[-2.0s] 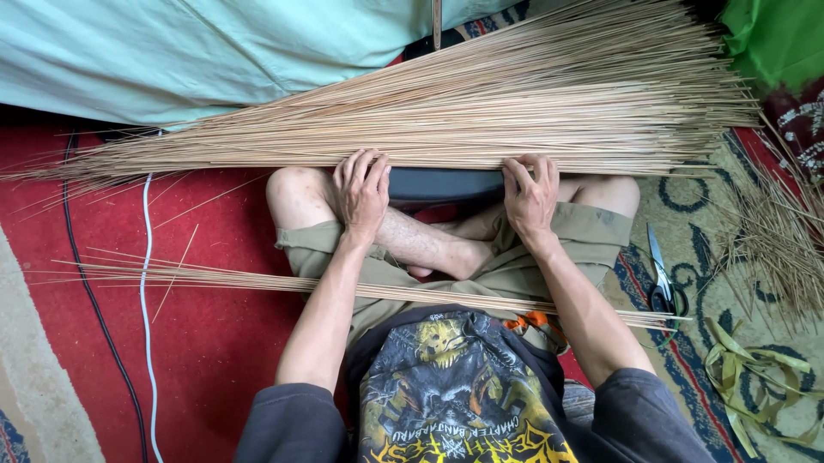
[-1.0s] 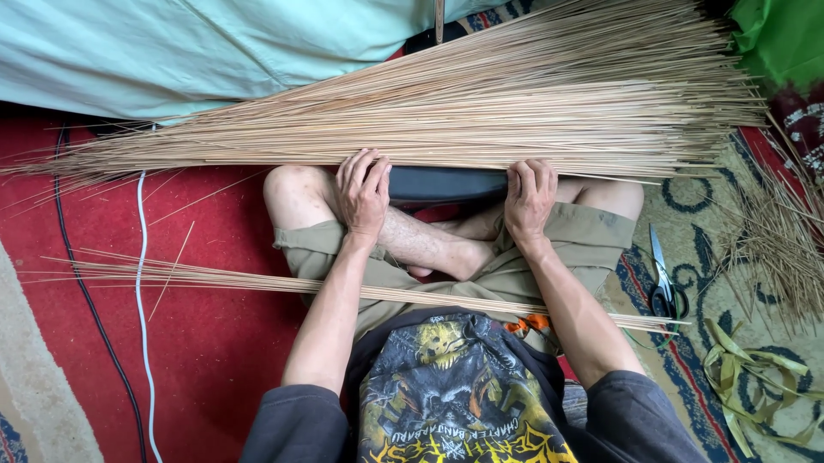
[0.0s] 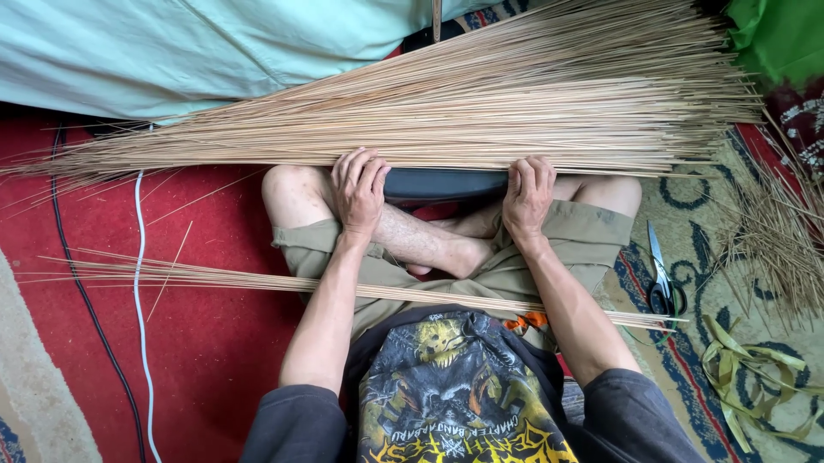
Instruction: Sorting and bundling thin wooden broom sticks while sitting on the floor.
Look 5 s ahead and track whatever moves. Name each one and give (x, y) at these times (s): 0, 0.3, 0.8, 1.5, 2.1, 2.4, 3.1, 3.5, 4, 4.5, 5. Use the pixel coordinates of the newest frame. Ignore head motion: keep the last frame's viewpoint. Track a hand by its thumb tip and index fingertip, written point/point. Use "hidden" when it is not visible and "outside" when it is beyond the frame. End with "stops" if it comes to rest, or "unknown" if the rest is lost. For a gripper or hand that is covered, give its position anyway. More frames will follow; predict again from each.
thin wooden broom stick: hidden (351, 171) (351, 174) (342, 172) (341, 173) (340, 178) (343, 203) (350, 229) (355, 255) (360, 273) (366, 284)
left hand: (389, 165)/(383, 161) (388, 169)/(387, 164) (390, 173)/(386, 168) (393, 172)/(387, 167) (394, 174)/(386, 171) (392, 178)/(384, 175) (390, 204)/(385, 201) (389, 233)/(386, 231) (389, 259)/(390, 253) (396, 274)/(397, 273) (400, 286)/(403, 283)
right hand: (513, 167)/(514, 164) (512, 166)/(513, 163) (512, 165)/(511, 163) (512, 175)/(518, 174) (513, 175)/(524, 176) (513, 176)/(524, 176) (516, 205)/(523, 202) (519, 232)/(521, 229) (513, 259)/(518, 254) (513, 283)/(517, 281) (519, 300)/(521, 297)

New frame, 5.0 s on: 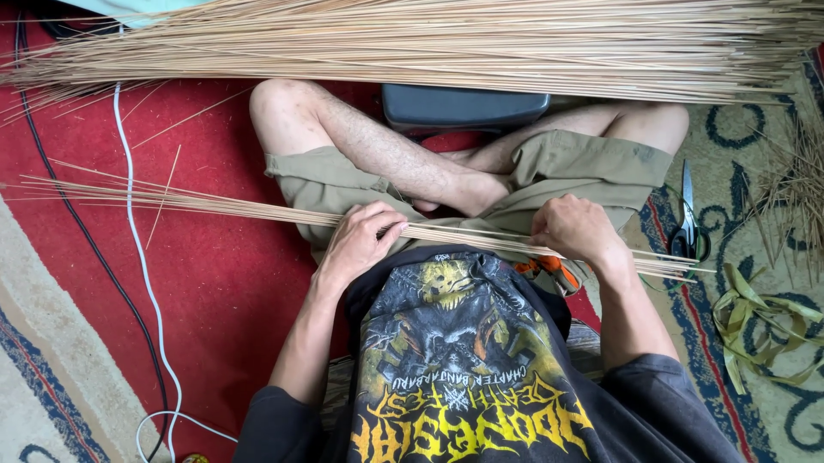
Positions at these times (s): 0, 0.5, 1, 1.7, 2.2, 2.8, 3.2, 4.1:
left hand: (404, 226)/(407, 222) (410, 235)/(410, 227) (414, 230)/(413, 217) (409, 158)/(409, 148) (409, 86)/(403, 80) (401, 68)/(402, 62) stops
right hand: (532, 243)/(535, 240) (534, 249)/(534, 243) (533, 248)/(528, 233) (522, 168)/(529, 153) (529, 110)/(539, 88) (542, 83)/(547, 79) stops

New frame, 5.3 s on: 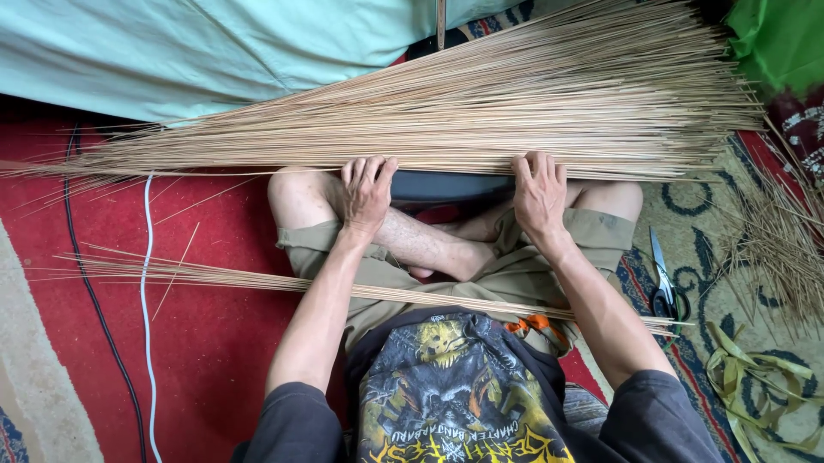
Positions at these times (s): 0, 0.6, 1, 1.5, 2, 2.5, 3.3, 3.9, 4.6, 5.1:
thin wooden broom stick: (380, 171) (379, 170) (378, 189) (377, 222) (383, 257) (391, 277) hidden hidden hidden hidden
left hand: (393, 168)/(394, 162) (393, 171)/(391, 168) (392, 191)/(387, 188) (392, 223)/(386, 220) (402, 259)/(397, 256) (403, 280)/(399, 277) (410, 288)/(407, 287) (410, 285)/(408, 282) (412, 261)/(410, 260) (408, 205)/(405, 203)
right hand: (516, 168)/(517, 168) (511, 172)/(515, 172) (512, 191)/(517, 191) (500, 232)/(510, 229) (500, 272)/(504, 267) (501, 293)/(503, 293) (505, 302)/(509, 304) (500, 298)/(499, 295) (501, 270)/(501, 256) (507, 212)/(516, 198)

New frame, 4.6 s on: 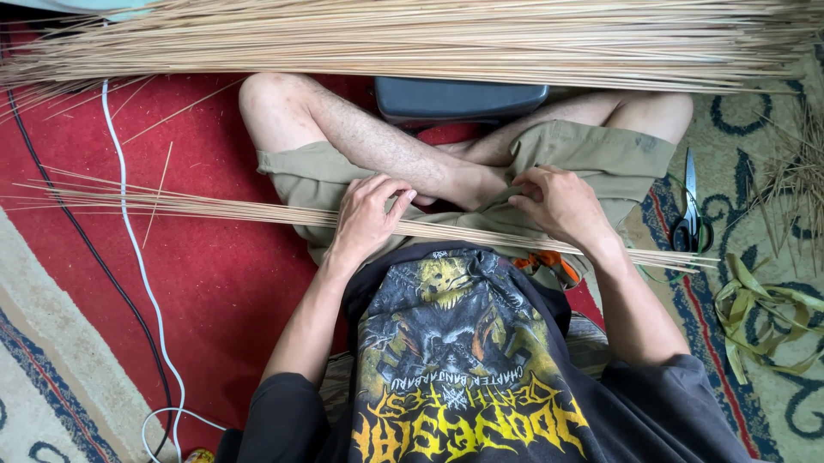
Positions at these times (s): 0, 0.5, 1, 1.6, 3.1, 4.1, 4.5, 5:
thin wooden broom stick: hidden hidden hidden hidden hidden (372, 77) (367, 108) (372, 159)
left hand: (412, 193)/(410, 191) (407, 125)/(403, 122) (392, 42)/(396, 40) (393, 43)/(388, 41) (389, 48)/(385, 45) (382, 76)/(378, 69) (385, 112)/(381, 106) (383, 163)/(376, 156)
right hand: (514, 203)/(516, 186) (528, 134)/(540, 115) (544, 58)/(551, 46) (535, 42)/(540, 45) (531, 45)/(541, 46) (522, 81)/(534, 80) (520, 117)/(531, 115) (512, 168)/(524, 166)

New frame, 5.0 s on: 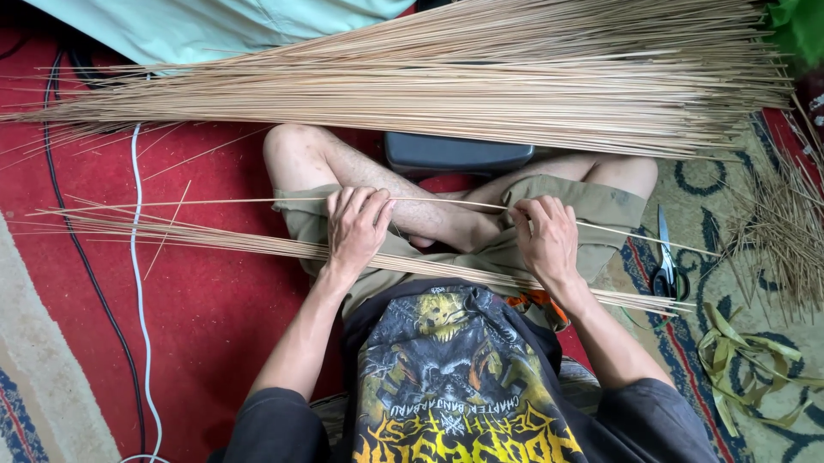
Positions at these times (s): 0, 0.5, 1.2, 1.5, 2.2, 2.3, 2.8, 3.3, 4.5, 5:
thin wooden broom stick: (384, 198) (389, 228) hidden hidden hidden hidden hidden hidden hidden hidden
left hand: (394, 201)/(388, 195) (391, 231)/(387, 226) (389, 251)/(388, 249) (391, 251)/(389, 249) (398, 247)/(392, 248) (398, 246)/(392, 247) (399, 222)/(393, 225) (412, 171)/(407, 173) (393, 113)/(393, 112) (391, 117)/(394, 114)
right hand: (508, 212)/(518, 210) (502, 242)/(511, 242) (502, 267)/(508, 267) (500, 271)/(507, 271) (496, 272)/(499, 264) (496, 271)/(498, 264) (507, 248)/(507, 240) (520, 183)/(524, 175) (534, 120)/(538, 121) (530, 122)/(538, 124)

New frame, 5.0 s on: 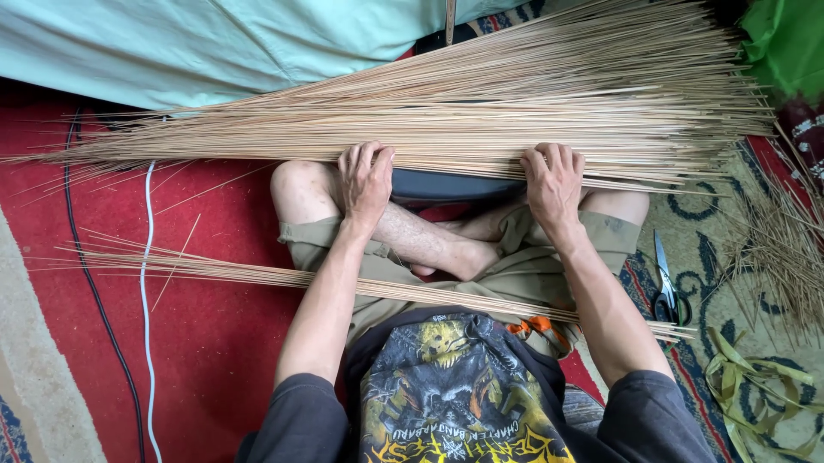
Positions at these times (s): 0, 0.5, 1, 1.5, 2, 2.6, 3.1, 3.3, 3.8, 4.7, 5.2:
thin wooden broom stick: hidden hidden hidden (363, 164) (361, 175) (352, 217) (357, 252) (361, 265) (369, 279) (380, 277) (392, 277)
left hand: (389, 155)/(392, 153) (392, 154)/(391, 154) (393, 154)/(390, 152) (395, 159)/(391, 154) (391, 176)/(387, 170) (391, 219)/(382, 216) (392, 256)/(382, 253) (392, 267)/(381, 265) (391, 279)/(384, 278) stops
right hand: (519, 158)/(527, 159) (521, 158)/(526, 159) (521, 157)/(526, 157) (524, 160)/(530, 160) (524, 182)/(529, 182) (515, 231)/(521, 229) (508, 274)/(515, 272) (512, 282)/(515, 283) (510, 294)/(513, 295) (471, 289)/(476, 288) (502, 294)/(505, 292)

